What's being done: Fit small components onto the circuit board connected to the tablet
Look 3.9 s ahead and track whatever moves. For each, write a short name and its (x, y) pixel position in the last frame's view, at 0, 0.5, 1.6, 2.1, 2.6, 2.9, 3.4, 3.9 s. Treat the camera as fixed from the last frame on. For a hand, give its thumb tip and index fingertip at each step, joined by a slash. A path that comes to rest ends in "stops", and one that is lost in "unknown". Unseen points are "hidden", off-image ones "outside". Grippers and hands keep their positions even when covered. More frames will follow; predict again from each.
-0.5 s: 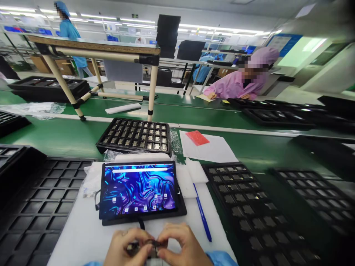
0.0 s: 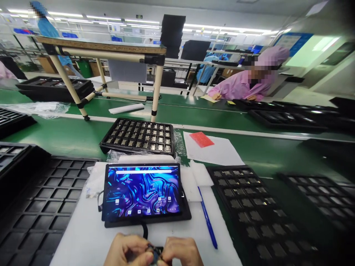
small yellow and black card: hidden (161, 240) (161, 231) stops
small metal card-socket module: (153, 252) (137, 220) (160, 261) (162, 254) stops
right hand: (158, 263)/outside (169, 248)/(167, 256) (167, 264)/outside (164, 250)/outside (166, 249)/outside stops

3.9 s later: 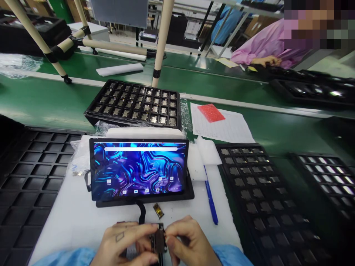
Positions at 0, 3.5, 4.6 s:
blue pen: (211, 198) outside (186, 238)
small metal card-socket module: (159, 241) (173, 262) hidden
right hand: (165, 237)/(173, 261) outside/(208, 252) (176, 227)/(173, 232)

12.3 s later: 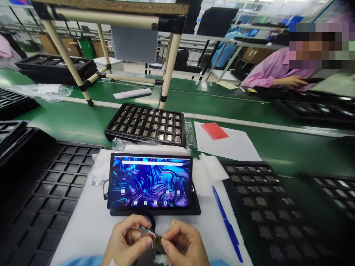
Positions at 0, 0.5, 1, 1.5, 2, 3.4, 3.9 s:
small metal card-socket module: (148, 233) (148, 234) (148, 235) (148, 236) (153, 238) (157, 247) (160, 249)
left hand: (152, 238)/(148, 229) (154, 239)/(149, 232) (152, 236)/(146, 233) (154, 241)/(149, 236) (155, 235)/(151, 233) unknown
right hand: (162, 239)/(164, 245) (159, 239)/(162, 245) (160, 239)/(158, 246) (157, 241)/(156, 231) (161, 238)/(159, 236) (161, 254)/(160, 247) (164, 249)/(153, 245)

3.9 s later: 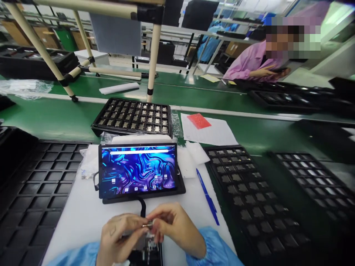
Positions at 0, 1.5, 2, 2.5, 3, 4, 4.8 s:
small metal card-socket module: (149, 225) (167, 225) stops
left hand: (144, 228)/(145, 232) (154, 235)/(160, 229) (152, 233)/(160, 227) stops
right hand: (151, 222)/(144, 223) (172, 226)/(168, 224) (171, 227)/(166, 224) (170, 227)/(165, 222) (169, 225)/(165, 223) (171, 225)/(166, 224) (171, 228)/(166, 225)

